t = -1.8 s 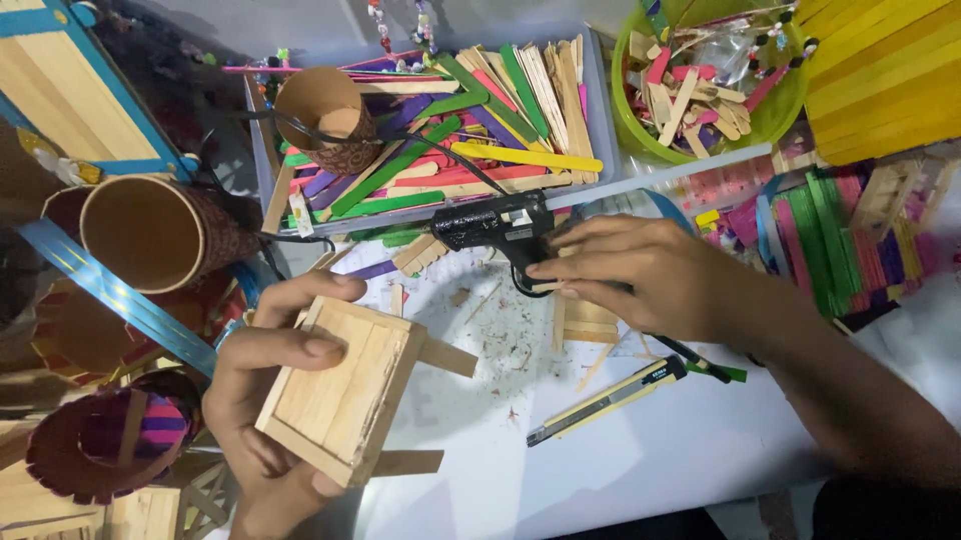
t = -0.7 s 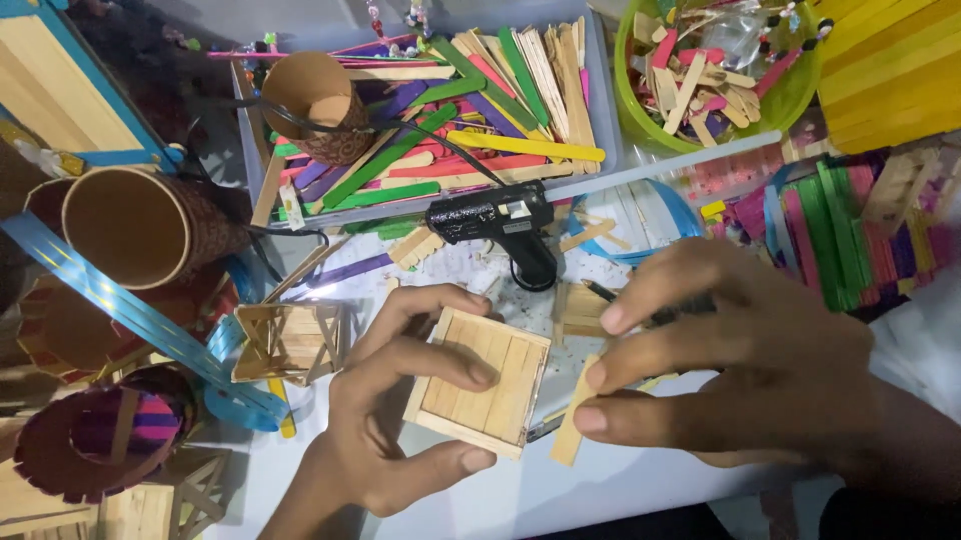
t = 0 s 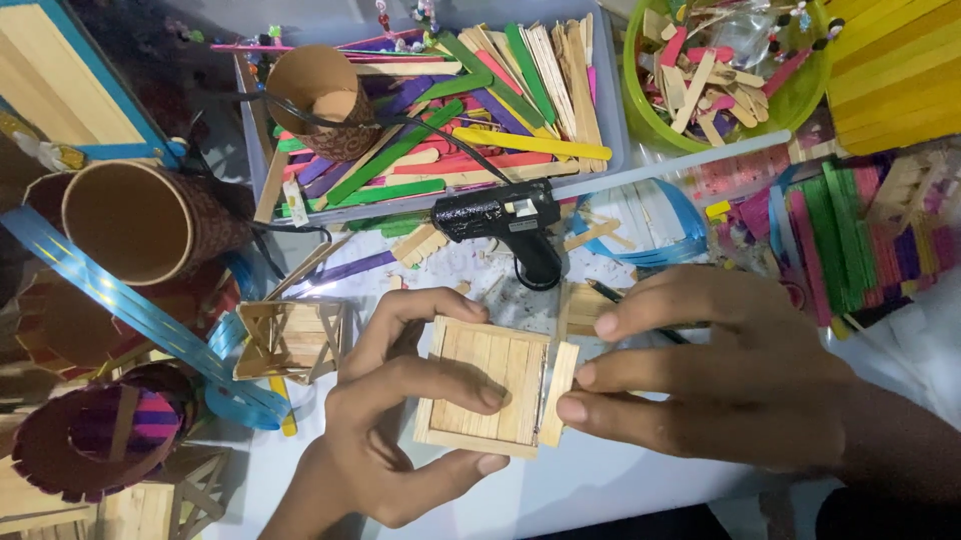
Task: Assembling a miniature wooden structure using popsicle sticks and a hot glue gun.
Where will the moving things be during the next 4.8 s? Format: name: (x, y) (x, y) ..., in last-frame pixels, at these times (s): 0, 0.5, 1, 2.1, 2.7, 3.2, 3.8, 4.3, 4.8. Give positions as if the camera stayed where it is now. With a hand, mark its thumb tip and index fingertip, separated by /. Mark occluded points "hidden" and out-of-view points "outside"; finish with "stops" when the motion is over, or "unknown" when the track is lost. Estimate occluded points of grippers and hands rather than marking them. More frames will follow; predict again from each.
miniature popsicle-stick table: (483, 387) (487, 382) (487, 382) (496, 384) (503, 390) (505, 391) (493, 388) stops
short plain wooden stick: (557, 395) (545, 386) (540, 390) (545, 386) (550, 384) (552, 381) (544, 374) stops
left hand: (497, 449)/(488, 399) (499, 440)/(488, 397) (501, 439)/(490, 396) (504, 426)/(494, 403) (494, 414)/(504, 411) (515, 422)/(509, 412) (508, 420)/(498, 410) (512, 417)/(501, 407) (519, 434)/(503, 416)
right hand: (596, 408)/(561, 401) (581, 399)/(558, 389) (569, 408)/(545, 402) (579, 440)/(567, 366) (552, 408)/(529, 318) (547, 395)/(525, 326) (547, 384)/(554, 329) (554, 378)/(551, 323) (553, 386)/(555, 328)

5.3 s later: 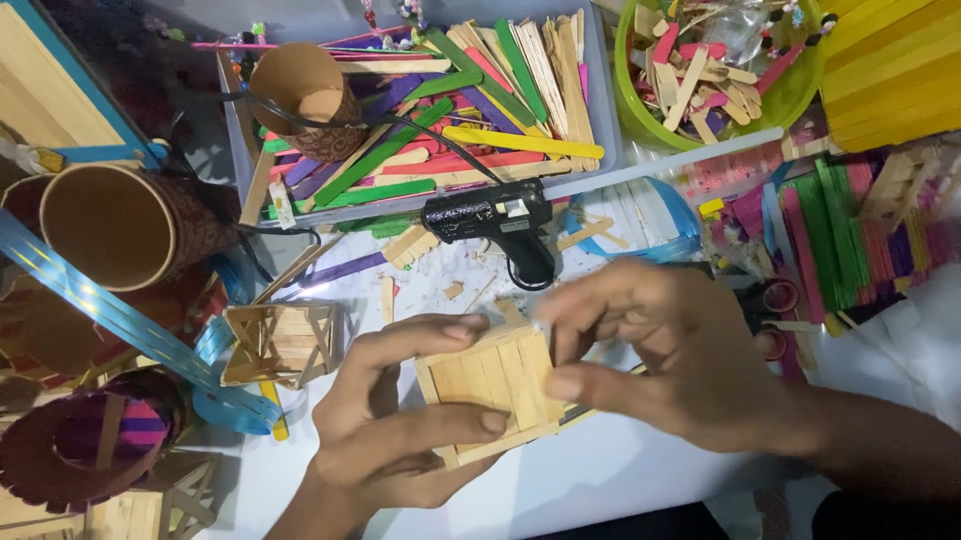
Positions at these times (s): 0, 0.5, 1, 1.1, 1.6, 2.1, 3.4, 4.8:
miniature popsicle-stick table: (490, 391) (473, 373) (487, 385) (491, 391) (525, 406) (554, 401) (562, 411) (566, 421)
short plain wooden stick: (542, 376) (523, 359) (530, 375) (535, 381) hidden hidden hidden hidden
left hand: (510, 437)/(496, 415) (499, 413)/(467, 386) (514, 436)/(518, 375) (517, 441)/(520, 382) (460, 393)/(518, 354) (504, 400)/(524, 346) (533, 405)/(539, 372) (555, 412)/(558, 380)
right hand: (547, 379)/(542, 315) (737, 239)/(694, 258) (540, 447)/(526, 355) (543, 448)/(528, 365) (564, 385)/(549, 348) (590, 355)/(562, 338) (591, 345)/(567, 342) (544, 219)/(530, 166)

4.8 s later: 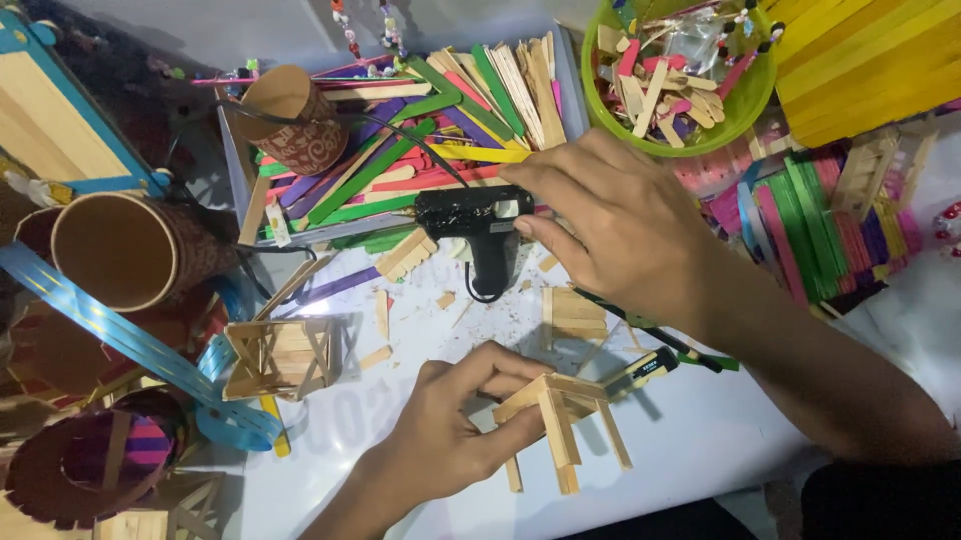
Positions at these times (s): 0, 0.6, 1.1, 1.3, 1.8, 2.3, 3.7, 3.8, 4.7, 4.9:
miniature popsicle-stick table: (556, 417) (524, 380) (534, 386) (521, 358) (501, 366) (499, 366) (514, 388) (511, 383) (497, 377) (516, 353)
flat square popsicle-stick panel: (574, 316) (574, 316) (574, 316) (574, 316) (574, 316) (574, 316) (546, 327) (543, 322) (544, 341) (553, 324)
left hand: (545, 409)/(547, 378) (495, 377)/(490, 349) (520, 384)/(519, 358) (520, 404)/(524, 383) (520, 419)/(522, 426) (492, 400)/(505, 397) (501, 364)/(512, 343) (494, 355)/(507, 339) (486, 429)/(488, 358) (501, 407)/(514, 332)
right hand: (523, 223)/(507, 175) (551, 363)/(523, 325) (546, 380)/(531, 353) (545, 381)/(543, 363) (554, 366)/(545, 336) (559, 368)/(553, 353) (538, 351)/(526, 307) (533, 339)/(531, 302) (547, 381)/(531, 321) (554, 367)/(537, 307)

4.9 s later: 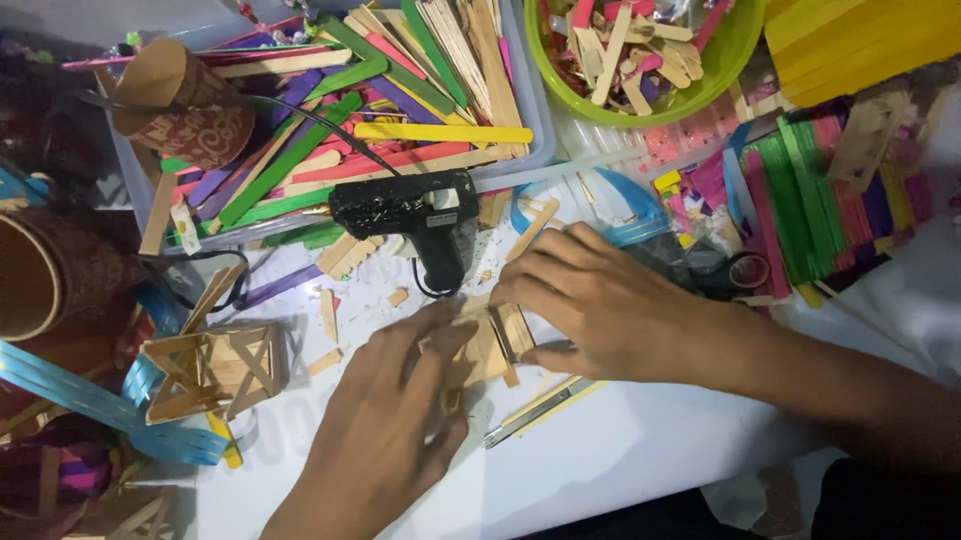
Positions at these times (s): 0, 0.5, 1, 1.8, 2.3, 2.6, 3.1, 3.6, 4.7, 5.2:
miniature popsicle-stick table: (473, 354) (473, 337) (466, 344) (473, 343) (506, 328) (500, 324) (495, 313) (493, 312) (495, 321) (495, 320)
yellow utility knife: (548, 405) (548, 405) (589, 445) (619, 310) (611, 395) (562, 394) (565, 380) (569, 390) (561, 358) (564, 347)
flat square popsicle-stick panel: (505, 328) (511, 315) (508, 356) stops
left hand: (460, 412)/(469, 333) (481, 374)/(474, 335) (459, 386)/(470, 349) (420, 325)/(464, 292) (431, 335)/(483, 289) (419, 367)/(488, 336) (468, 361)/(485, 336) (475, 361)/(497, 334) (406, 361)/(498, 339) (419, 355)/(498, 338)
right hand: (518, 364)/(496, 302) (525, 356)/(520, 310) (617, 401)/(610, 419) (627, 334)/(621, 327) (612, 374)/(583, 378) (570, 377)/(535, 358) (573, 360)/(535, 344) (599, 397)/(543, 360) (598, 374)/(566, 333) (598, 363)/(561, 324)

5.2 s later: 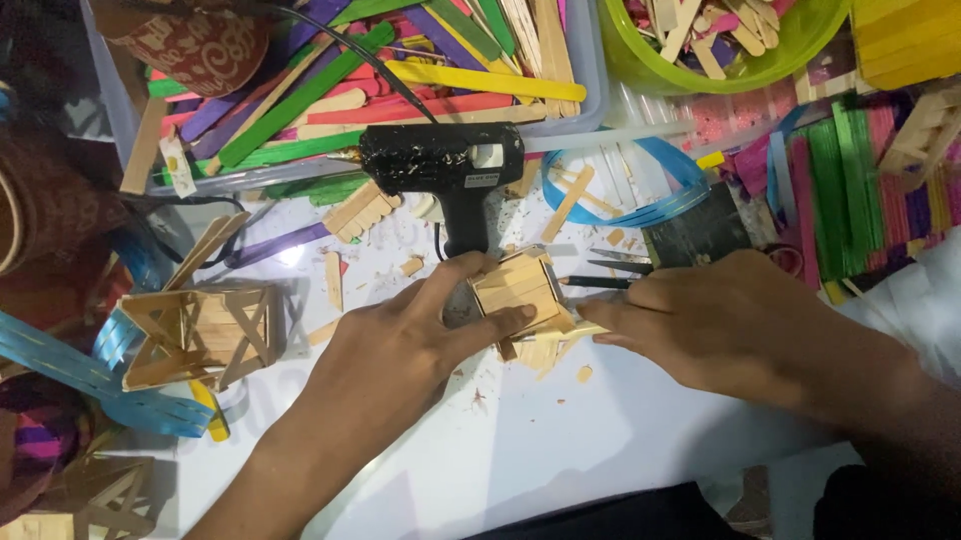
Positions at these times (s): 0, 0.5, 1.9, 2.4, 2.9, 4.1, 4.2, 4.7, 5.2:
yellow utility knife: (586, 330) (587, 337) (619, 320) (635, 314) (639, 309) (646, 301) (647, 300) (694, 296) (598, 327)
left hand: (431, 330)/(520, 316) (444, 332)/(511, 326) (473, 336)/(513, 326) (475, 342)/(514, 320) (478, 339)/(514, 324) (488, 340)/(516, 323) (487, 341)/(512, 325) (485, 342)/(514, 323) (462, 335)/(513, 324)
right hand: (619, 349)/(582, 306) (639, 325)/(585, 307) (676, 331)/(623, 291) (693, 327)/(636, 289) (702, 324)/(647, 283) (701, 302)/(649, 277) (706, 301)/(645, 276) (752, 310)/(689, 271) (639, 340)/(593, 303)

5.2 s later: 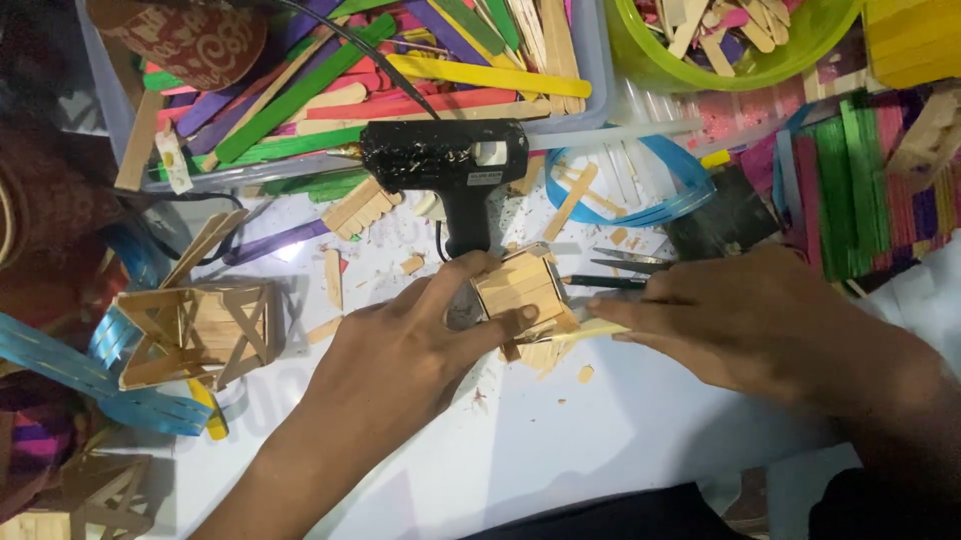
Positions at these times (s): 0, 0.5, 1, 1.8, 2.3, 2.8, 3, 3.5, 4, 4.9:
yellow utility knife: (601, 327) (597, 325) (631, 311) (597, 327) (604, 324) (642, 310) (635, 341) (592, 335) (596, 330) (651, 302)
left hand: (463, 334)/(515, 323) (486, 339)/(517, 325) (487, 343)/(518, 327) (478, 343)/(514, 326) (488, 342)/(517, 326) (481, 342)/(517, 322) (478, 338)/(517, 319) (474, 334)/(513, 326) (492, 343)/(517, 323) (485, 339)/(514, 322)
right hand: (642, 340)/(596, 302) (635, 333)/(591, 300) (691, 321)/(634, 290) (633, 331)/(588, 305) (649, 325)/(591, 297) (714, 322)/(653, 286) (701, 357)/(629, 302) (638, 332)/(584, 306) (647, 331)/(592, 301) (725, 315)/(659, 279)

